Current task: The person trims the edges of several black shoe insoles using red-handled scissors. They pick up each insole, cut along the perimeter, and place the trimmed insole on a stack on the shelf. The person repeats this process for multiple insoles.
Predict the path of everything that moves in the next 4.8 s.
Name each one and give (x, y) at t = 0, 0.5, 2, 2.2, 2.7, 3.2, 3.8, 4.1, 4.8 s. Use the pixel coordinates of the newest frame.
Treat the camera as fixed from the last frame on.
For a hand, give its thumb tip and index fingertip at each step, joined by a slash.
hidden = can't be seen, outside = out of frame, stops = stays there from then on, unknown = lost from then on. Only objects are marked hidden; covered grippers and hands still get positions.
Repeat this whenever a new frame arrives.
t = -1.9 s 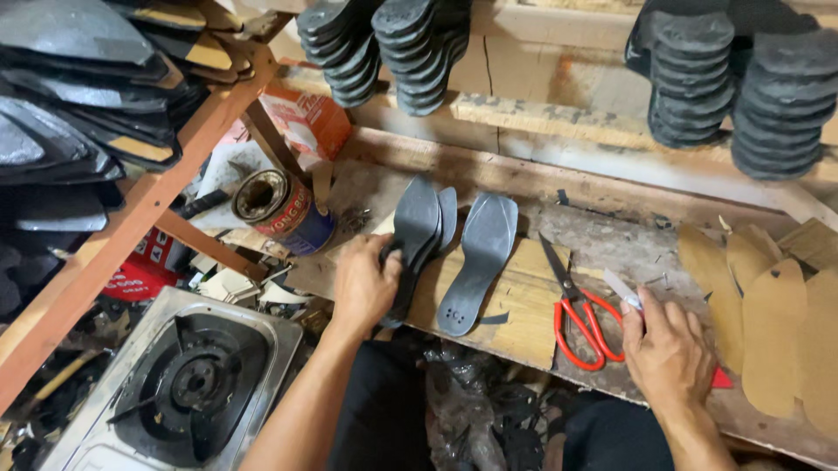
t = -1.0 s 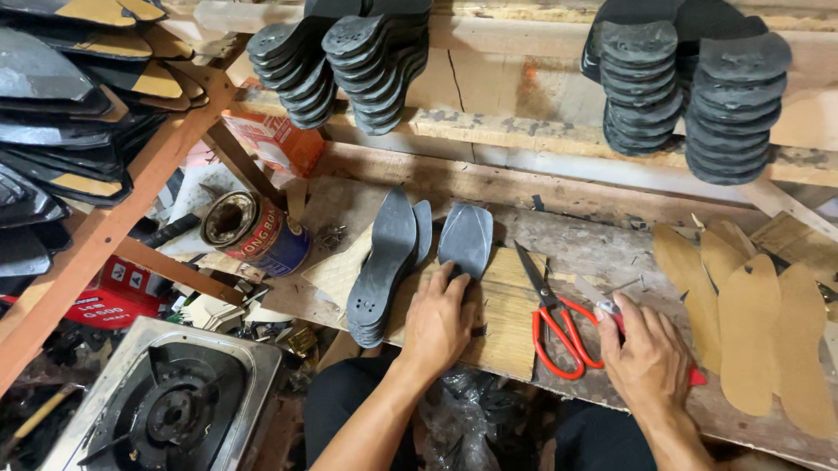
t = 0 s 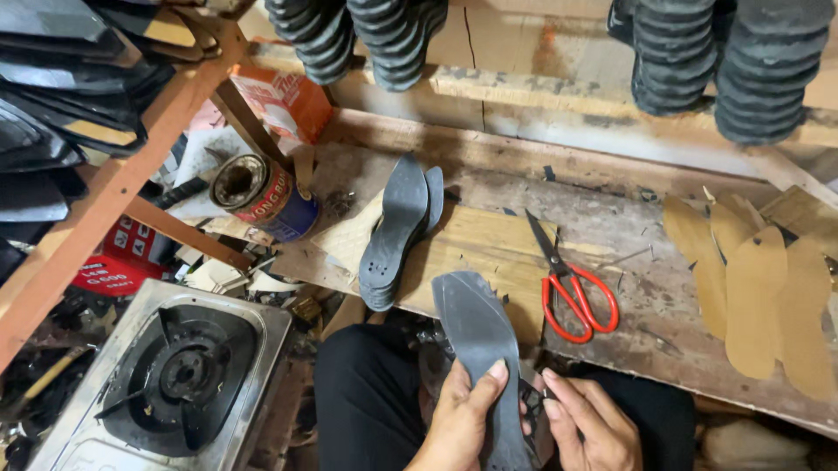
single black insole: (491, 364) (495, 375) (490, 372) (490, 373) (489, 374) (482, 381) (477, 378) (478, 377) (453, 385)
red utility knife: (557, 408) (547, 408) (529, 377) (526, 374) (525, 370) (517, 376) (509, 367) (518, 369) (706, 304)
left hand: (503, 365)/(503, 351) (506, 388)/(509, 367) (503, 393)/(510, 370) (501, 394)/(508, 371) (500, 395)/(506, 374) (494, 401)/(503, 378) (487, 400)/(495, 380) (491, 391)/(495, 370) (450, 356)/(449, 340)
right hand: (553, 400)/(550, 373) (551, 412)/(547, 384) (537, 384)/(533, 357) (534, 382)/(531, 357) (530, 378)/(529, 353) (525, 380)/(522, 355) (517, 372)/(512, 346) (530, 375)/(517, 357) (614, 281)/(625, 263)

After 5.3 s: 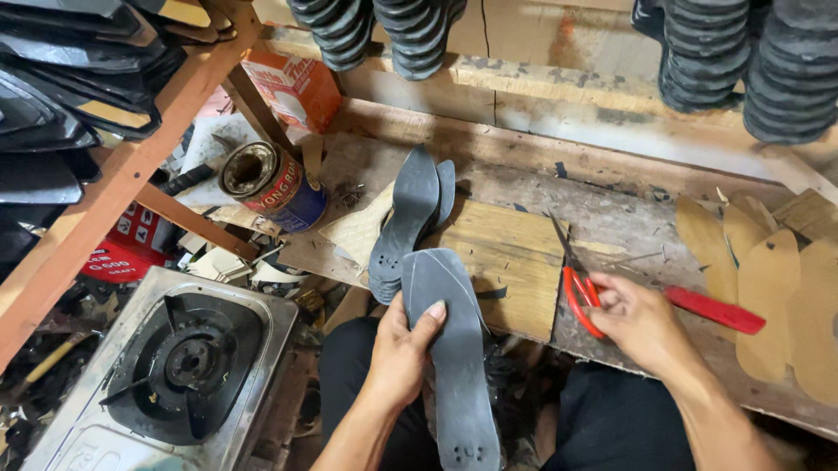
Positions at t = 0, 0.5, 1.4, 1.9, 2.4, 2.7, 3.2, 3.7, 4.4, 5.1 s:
single black insole: (454, 356) (460, 361) (471, 387) (469, 386) (468, 389) (467, 392) (462, 398) (465, 409) (463, 415) (461, 417)
red-handled scissors: (576, 277) (528, 420) (522, 421) (523, 418) (520, 417) (521, 420) (522, 424) (524, 426) (522, 426) (522, 414)
left hand: (439, 307)/(439, 288) (444, 314)/(442, 289) (463, 345)/(461, 322) (461, 347)/(460, 324) (456, 329)/(456, 306) (458, 335)/(460, 316) (461, 344)/(464, 328) (466, 357)/(469, 337) (466, 370)/(475, 341) (471, 381)/(483, 351)
right hand: (584, 311)/(588, 271) (525, 414)/(508, 431) (523, 449)/(510, 424) (516, 447)/(518, 441) (509, 446)/(507, 433) (512, 453)/(519, 445) (514, 459)/(523, 453) (514, 462)/(528, 462) (513, 462)/(526, 460) (511, 449)/(497, 429)

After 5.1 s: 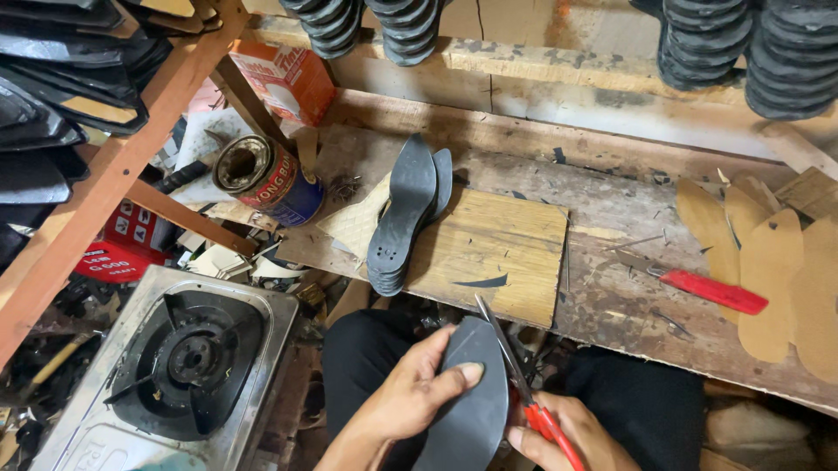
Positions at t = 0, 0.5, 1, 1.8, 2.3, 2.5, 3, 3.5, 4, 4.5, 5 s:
single black insole: (469, 408) (470, 418) (459, 430) (405, 334) (405, 310) (403, 313) (405, 312) (410, 308) (412, 315) (420, 319) (420, 319)
red-handled scissors: (529, 403) (531, 404) (541, 413) (565, 407) (533, 397) (530, 397) (535, 412) (534, 423) stops
left hand: (477, 372)/(487, 342) (483, 386)/(496, 359) (476, 403)/(494, 374) (465, 391)/(490, 348) (469, 335)/(462, 313) (468, 339)/(465, 317) (464, 344)/(461, 322) (460, 347)/(462, 323) (468, 357)/(467, 332) (471, 364)/(473, 340) (460, 358)/(453, 323)
right hand: (520, 438)/(504, 418) (522, 445)/(514, 426) (543, 463)/(553, 453) (552, 445)/(564, 444) (517, 429)/(515, 416) (515, 431)/(518, 427) (524, 451)/(530, 443) (528, 465)/(542, 457) (518, 456)/(526, 450) (519, 456)/(527, 454) (520, 461)/(537, 457)

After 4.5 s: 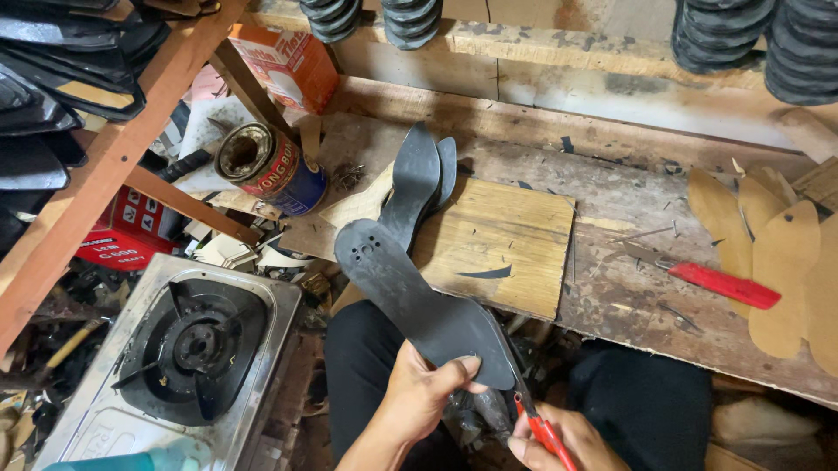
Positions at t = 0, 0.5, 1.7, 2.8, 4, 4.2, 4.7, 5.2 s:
single black insole: (420, 311) (421, 311) (442, 326) (443, 325) (470, 383) (484, 395) (480, 410) (453, 396)
red-handled scissors: (532, 415) (530, 418) (531, 402) (546, 385) (608, 270) stops
red utility knife: (715, 281) (715, 281) (715, 281) (715, 281) (678, 280) (591, 344) (591, 374) (676, 306)
left hand: (472, 357)/(475, 333) (461, 351)/(455, 315) (475, 359)/(465, 323) (471, 361)/(465, 321) (474, 359)/(484, 328) (496, 381)/(512, 353) (498, 413)/(519, 396) (468, 396)/(488, 356)
right hand: (521, 449)/(529, 447) (522, 454)/(540, 450) (522, 436)/(509, 414) (542, 410)/(553, 405) (657, 282)/(651, 253) (581, 363)/(558, 334) (582, 398)/(557, 365) (667, 318)/(663, 285)

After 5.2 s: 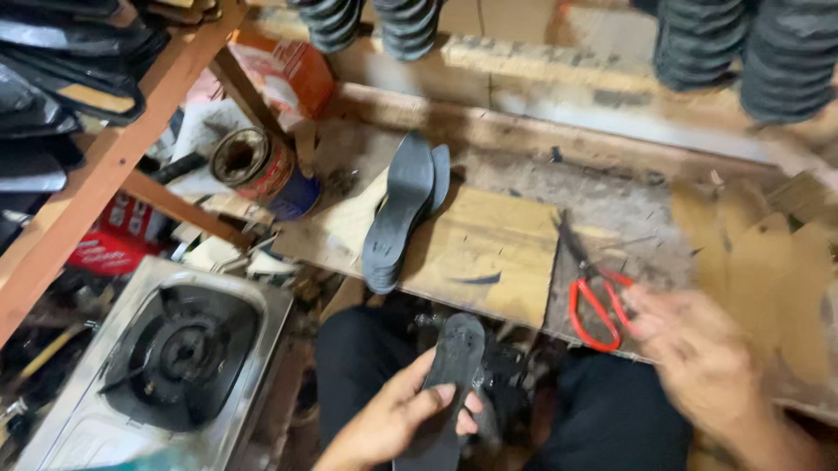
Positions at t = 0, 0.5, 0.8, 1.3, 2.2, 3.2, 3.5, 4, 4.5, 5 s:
single black insole: (443, 399) (480, 369) (466, 367) (405, 321) (407, 195) hidden hidden hidden hidden hidden
stack of black insoles: (403, 209) (403, 209) (403, 209) (403, 209) (403, 209) (442, 207) (447, 214) (437, 191) (465, 215) (496, 155)
red utility knife: (655, 314) (545, 377) (656, 286) (637, 249) (637, 248) (641, 250) stops
left hand: (457, 400)/(476, 360) (486, 387)/(476, 328) (471, 387)/(470, 345) (363, 273)/(343, 243) (408, 249)/(376, 223) (443, 243)/(410, 173) (456, 250)/(416, 182) (454, 228)/(399, 164) (464, 260)/(438, 186) (507, 177)/(501, 144)
right hand: (647, 325)/(644, 294) (528, 398)/(512, 359) (629, 278)/(627, 255) (617, 243)/(622, 228) (616, 240)/(627, 225) (618, 242)/(629, 227) stops

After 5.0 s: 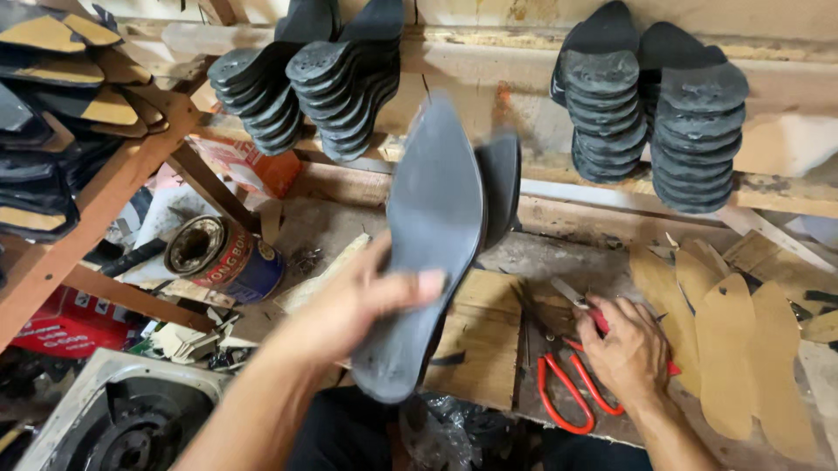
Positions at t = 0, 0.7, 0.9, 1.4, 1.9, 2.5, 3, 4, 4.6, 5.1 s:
stack of black insoles: (429, 249) (532, 84) stops
stack of black insoles: (346, 81) (346, 81) (346, 81) (346, 81) (355, 82) (361, 80) (372, 84) (436, 294) (438, 288) (421, 281)
left hand: (432, 278)/(437, 236) (553, 35)/(564, 68) (555, 33)/(548, 66) (536, 15)/(496, 44) (364, 29)/(311, 46) (368, 21)/(334, 54) (381, 48)/(342, 49) (436, 312)/(414, 266) (454, 319)/(429, 280) (416, 326)/(396, 280)

